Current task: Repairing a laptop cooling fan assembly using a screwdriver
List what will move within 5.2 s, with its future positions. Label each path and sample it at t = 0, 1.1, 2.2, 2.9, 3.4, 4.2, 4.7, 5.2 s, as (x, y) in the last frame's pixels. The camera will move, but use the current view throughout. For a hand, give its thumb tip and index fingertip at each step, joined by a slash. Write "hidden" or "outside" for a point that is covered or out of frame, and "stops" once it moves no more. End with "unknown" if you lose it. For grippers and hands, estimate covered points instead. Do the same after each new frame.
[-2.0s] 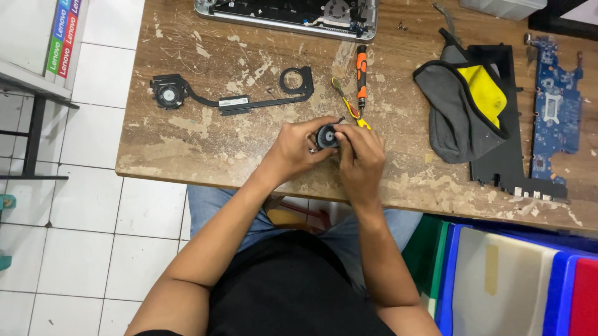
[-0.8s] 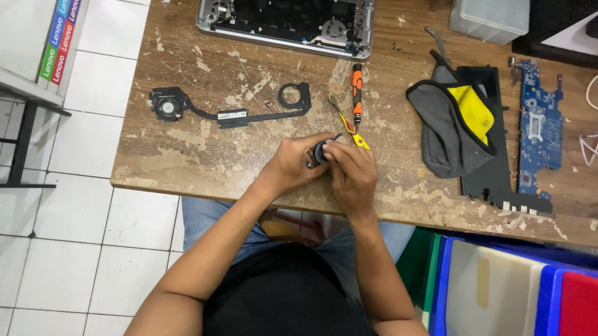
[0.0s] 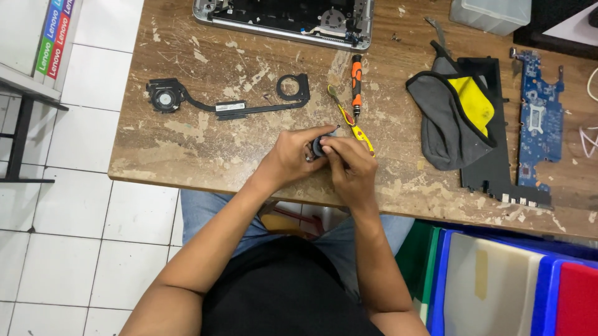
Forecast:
left hand: (331, 158)/(336, 128) (331, 162)/(337, 128) (332, 156)/(335, 121) (332, 155)/(336, 120) (328, 157)/(331, 120) (335, 157)/(336, 121) (332, 155)/(334, 120) (332, 152)/(332, 116)
right hand: (325, 146)/(320, 143) (342, 140)/(338, 135) (342, 140)/(340, 135) (348, 140)/(343, 134) (320, 156)/(317, 152) (341, 141)/(338, 136) (339, 141)/(334, 137) (337, 142)/(333, 139)

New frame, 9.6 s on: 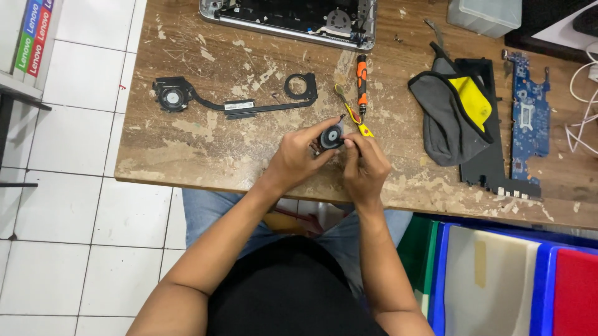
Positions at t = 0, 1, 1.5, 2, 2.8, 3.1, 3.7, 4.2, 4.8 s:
left hand: (338, 151)/(342, 116) (337, 161)/(344, 126) (341, 160)/(347, 126) (341, 160)/(346, 127) (340, 160)/(345, 128) (337, 159)/(343, 125) (343, 159)/(341, 120) (342, 161)/(341, 121) (340, 162)/(347, 125)
right hand: (348, 138)/(344, 136) (337, 142)/(336, 138) (347, 139)/(344, 134) (360, 137)/(356, 133) (351, 138)/(347, 133) stops

